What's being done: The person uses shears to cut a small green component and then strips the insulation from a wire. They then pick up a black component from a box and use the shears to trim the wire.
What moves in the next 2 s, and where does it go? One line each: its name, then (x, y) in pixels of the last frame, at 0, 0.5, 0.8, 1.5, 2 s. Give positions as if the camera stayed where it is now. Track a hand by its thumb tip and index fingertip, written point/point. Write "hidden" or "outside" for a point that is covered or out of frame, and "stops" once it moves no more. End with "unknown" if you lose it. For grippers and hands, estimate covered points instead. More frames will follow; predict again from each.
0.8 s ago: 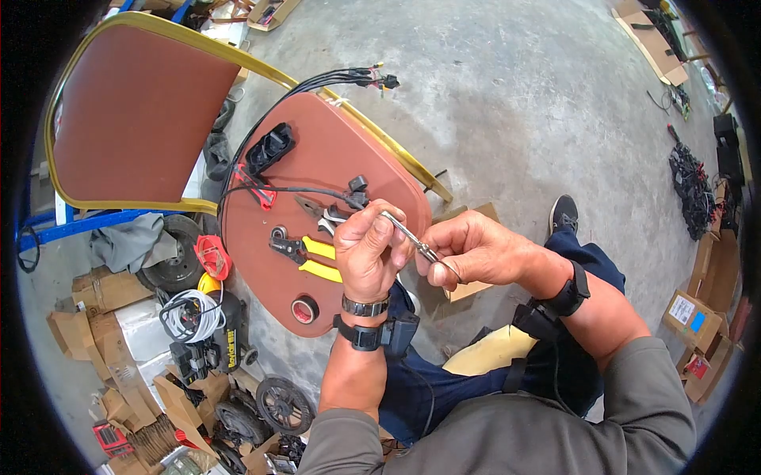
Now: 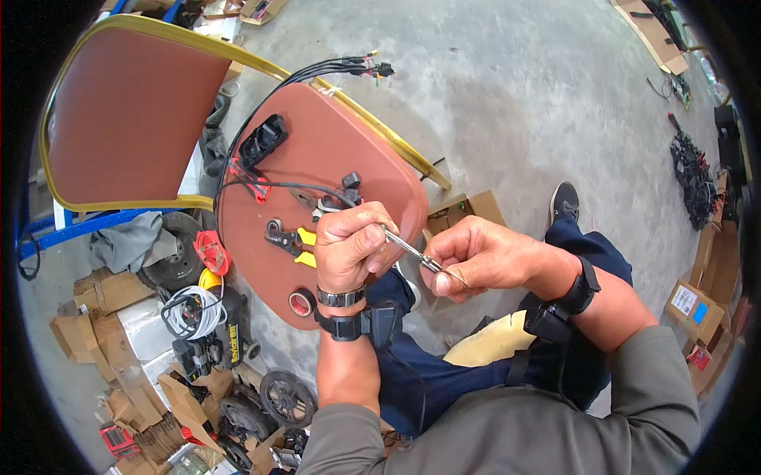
small metal shears: (426, 260) (428, 244) (423, 236) (428, 231) (444, 197)
small green component: (383, 228) (382, 213) (382, 204) (381, 201) (398, 201)
left hand: (375, 226)/(394, 231) (378, 223)/(395, 212) (379, 219)/(388, 198) (376, 208)/(390, 197) (398, 210)/(401, 204)
right hand: (432, 287)/(440, 293) (433, 271)/(444, 278) (429, 264)/(435, 271) (434, 265)/(440, 260) (445, 222)/(434, 192)

